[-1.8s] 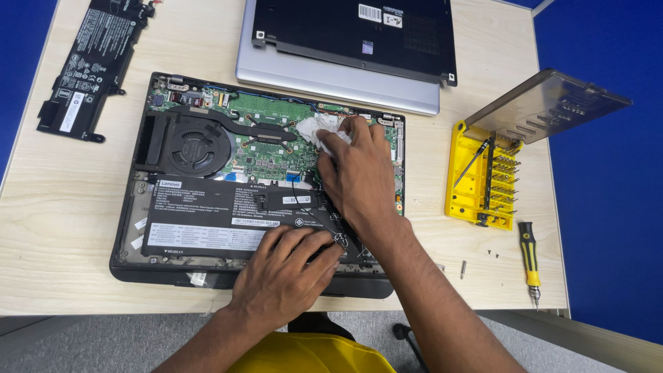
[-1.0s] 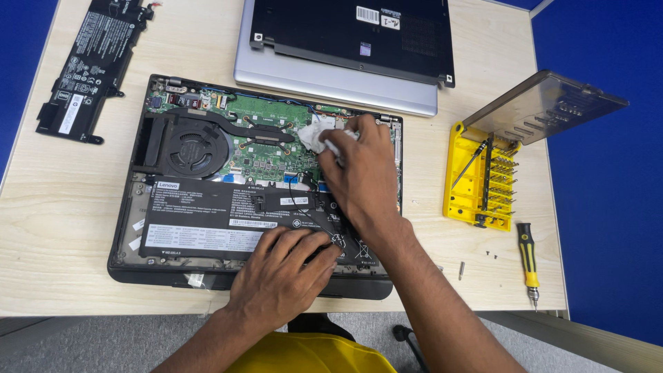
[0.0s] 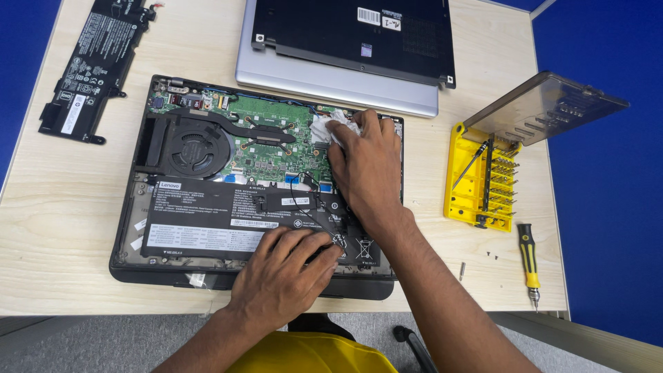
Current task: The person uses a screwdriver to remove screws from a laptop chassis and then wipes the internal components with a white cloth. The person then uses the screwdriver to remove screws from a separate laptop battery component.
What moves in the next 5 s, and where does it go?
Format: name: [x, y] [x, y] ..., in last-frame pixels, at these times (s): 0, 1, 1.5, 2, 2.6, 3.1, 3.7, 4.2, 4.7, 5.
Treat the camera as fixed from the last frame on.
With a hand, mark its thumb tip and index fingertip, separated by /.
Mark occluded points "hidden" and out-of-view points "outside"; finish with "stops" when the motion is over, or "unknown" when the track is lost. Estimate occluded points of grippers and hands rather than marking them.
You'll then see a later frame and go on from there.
crumpled white cloth: [331, 126] [375, 131] [212, 161] [194, 137] [195, 87] [128, 75] [158, 35] [318, 86] [496, 200] [483, 211]
yellow and black screwdriver: [528, 263] [528, 263] [528, 263] [528, 263] [528, 263] [528, 263] [528, 263] [528, 263] [516, 243] [559, 226]
metal screwdriver bit: [537, 309] [537, 309] [537, 309] [537, 309] [537, 309] [537, 309] [537, 309] [537, 309] [530, 277] [526, 255]
left hand: [332, 273]/[336, 250] [285, 269]/[296, 273] [205, 165]/[202, 136] [161, 154]/[153, 138] [124, 130]/[133, 110] [136, 109]/[133, 88] [154, 66]/[148, 29] [315, 94]/[328, 84] [486, 224]/[491, 208] [467, 244]/[480, 239]
right hand: [335, 147]/[333, 124] [366, 120]/[360, 137] [221, 169]/[202, 127] [244, 113]/[221, 97] [205, 86]/[199, 74] [147, 85]/[142, 65] [160, 38]/[191, 20] [436, 124]/[426, 119] [519, 253]/[542, 243] [569, 226]/[570, 230]

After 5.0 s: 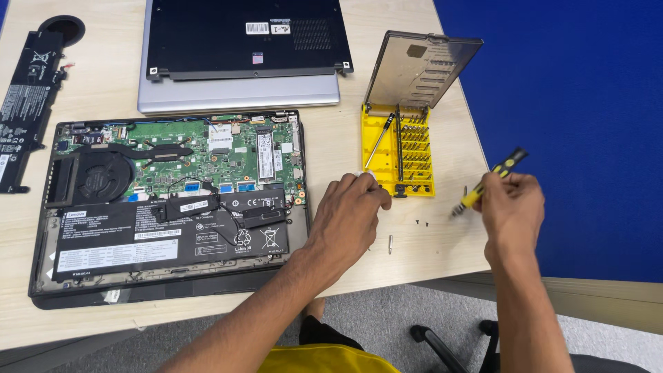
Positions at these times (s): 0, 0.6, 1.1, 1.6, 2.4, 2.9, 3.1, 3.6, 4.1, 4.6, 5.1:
crumpled white cloth: [367, 177] hidden hidden [350, 203] stops
yellow and black screwdriver: [490, 181] [418, 158] [436, 184] [446, 226] [424, 223] [391, 219] [395, 189] [435, 152] [443, 164] [441, 153] [392, 135]
metal screwdriver bit: [391, 243] [391, 243] [391, 243] [391, 243] [398, 210] [373, 188] [363, 179] [338, 156] [338, 152] [337, 148] [337, 143]
metal screwdriver bit: [451, 217] [365, 171] [380, 181] hidden hidden [346, 167] stops
left hand: [370, 215]/[383, 208] [368, 181]/[366, 163] [369, 179]/[370, 180] [337, 168]/[344, 163] [355, 180]/[359, 172] [370, 184]/[381, 182] [345, 161]/[353, 159] [332, 159]/[333, 156] [332, 169]/[348, 152] [349, 149]/[353, 145] [321, 144]/[330, 143]
right hand: [484, 177]/[491, 181] [423, 153]/[425, 148] [449, 184]/[452, 179] [428, 231]/[423, 227] [398, 216]/[393, 222] [373, 194]/[369, 200] [408, 172]/[393, 170] [452, 141]/[443, 137] [462, 154]/[454, 151] [462, 144]/[452, 141] [411, 125]/[404, 121]

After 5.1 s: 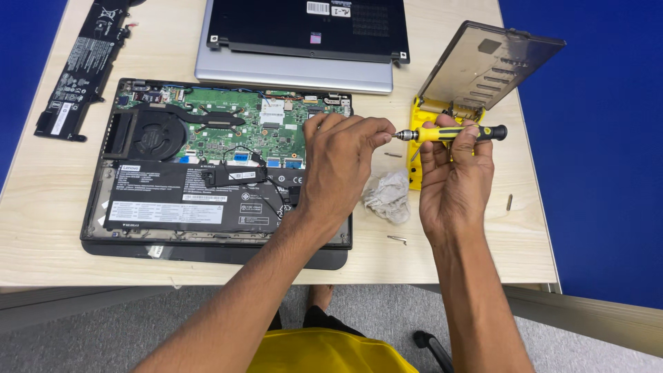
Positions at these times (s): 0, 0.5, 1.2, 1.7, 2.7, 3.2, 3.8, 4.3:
yellow and black screwdriver: [452, 134] [383, 102] [222, 58] [142, 28] [94, 43] [90, 34] [66, 37] [74, 42]
metal screwdriver bit: [394, 135] [326, 119] [184, 86] [117, 74] hidden hidden hidden hidden
left hand: [381, 134]/[388, 133] [315, 119]/[321, 118] [173, 88]/[173, 84] [104, 94]/[103, 83] [120, 85]/[111, 63] [114, 78]/[110, 58] [117, 82]/[111, 60] [129, 90]/[124, 71]
right hand: [476, 124]/[466, 120] [395, 93]/[399, 94] [209, 55]/[241, 41] [123, 29]/[145, 6] [91, 55]/outside [68, 40]/[74, 6] [56, 35]/outside [46, 32]/[67, 7]

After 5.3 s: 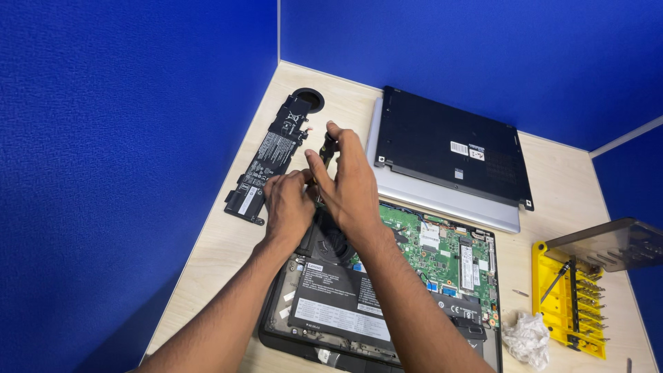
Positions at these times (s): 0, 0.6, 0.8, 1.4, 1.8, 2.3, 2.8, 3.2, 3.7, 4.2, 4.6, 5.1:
yellow and black screwdriver: [325, 155] [320, 159] [328, 158] [325, 162] [340, 153] [323, 156] [326, 159] [320, 161] [319, 153] [321, 154] [316, 157] [321, 163]
left hand: [315, 190]/[315, 175] [313, 191]/[316, 168] [314, 190]/[316, 173] [308, 188]/[315, 165] [299, 182]/[314, 173] [315, 184]/[316, 170] [315, 189]/[318, 168] [312, 189]/[314, 168] [317, 183]/[317, 171] [316, 184]/[320, 168] [323, 189]/[318, 172] [321, 190]/[312, 176]
right hand: [309, 154]/[330, 129] [312, 160]/[328, 127] [314, 156]/[338, 128] [321, 151]/[337, 137] [342, 136]/[360, 128] [320, 151]/[338, 126] [310, 153]/[330, 127] [309, 156]/[316, 122] [305, 150]/[316, 119] [308, 150]/[315, 111] [301, 151]/[306, 108] [306, 160]/[318, 124]

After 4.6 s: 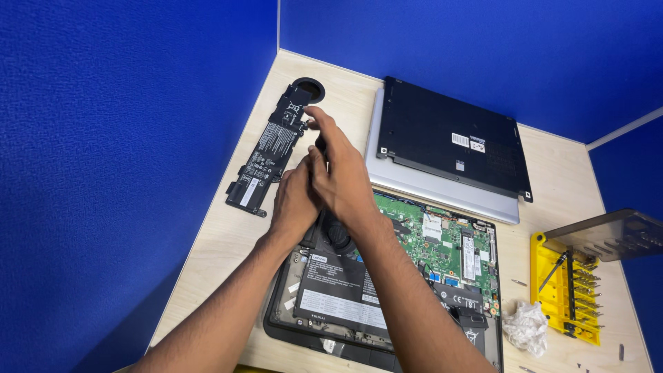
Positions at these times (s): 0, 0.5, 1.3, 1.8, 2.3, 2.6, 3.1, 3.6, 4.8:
right hand: [304, 142]/[309, 99] [308, 151]/[319, 116] [309, 147]/[316, 118] [310, 145]/[304, 105] [312, 145]/[305, 97] [307, 141]/[312, 99] [311, 147]/[312, 110] [316, 149]/[321, 117] [312, 152]/[332, 96]

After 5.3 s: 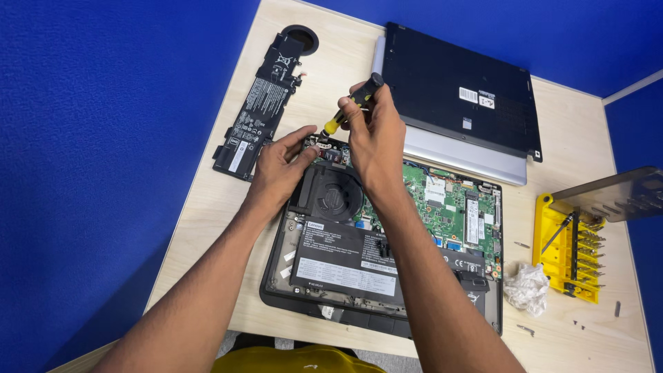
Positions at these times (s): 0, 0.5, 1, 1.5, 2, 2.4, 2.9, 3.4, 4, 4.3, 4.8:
yellow and black screwdriver: [351, 105] [334, 108] [331, 108] [334, 109] [359, 126] [356, 181] [332, 260] [330, 220] [317, 196] stops
left hand: [317, 153]/[315, 129] [319, 152]/[313, 128] [318, 154]/[314, 130] [318, 154]/[313, 130] [301, 151]/[308, 134] [285, 183]/[298, 170] [270, 259]/[281, 239] [275, 243]/[278, 237] [276, 214]/[280, 212] [277, 210]/[281, 207] [273, 211]/[278, 205]
right hand: [345, 99]/[352, 94] [327, 107]/[335, 102] [323, 105]/[327, 99] [326, 106]/[332, 100] [356, 112]/[359, 116] [353, 170]/[355, 169] [321, 259]/[325, 247] [320, 218]/[326, 208] [307, 193]/[315, 187] [306, 189]/[315, 183] [303, 191]/[311, 180]

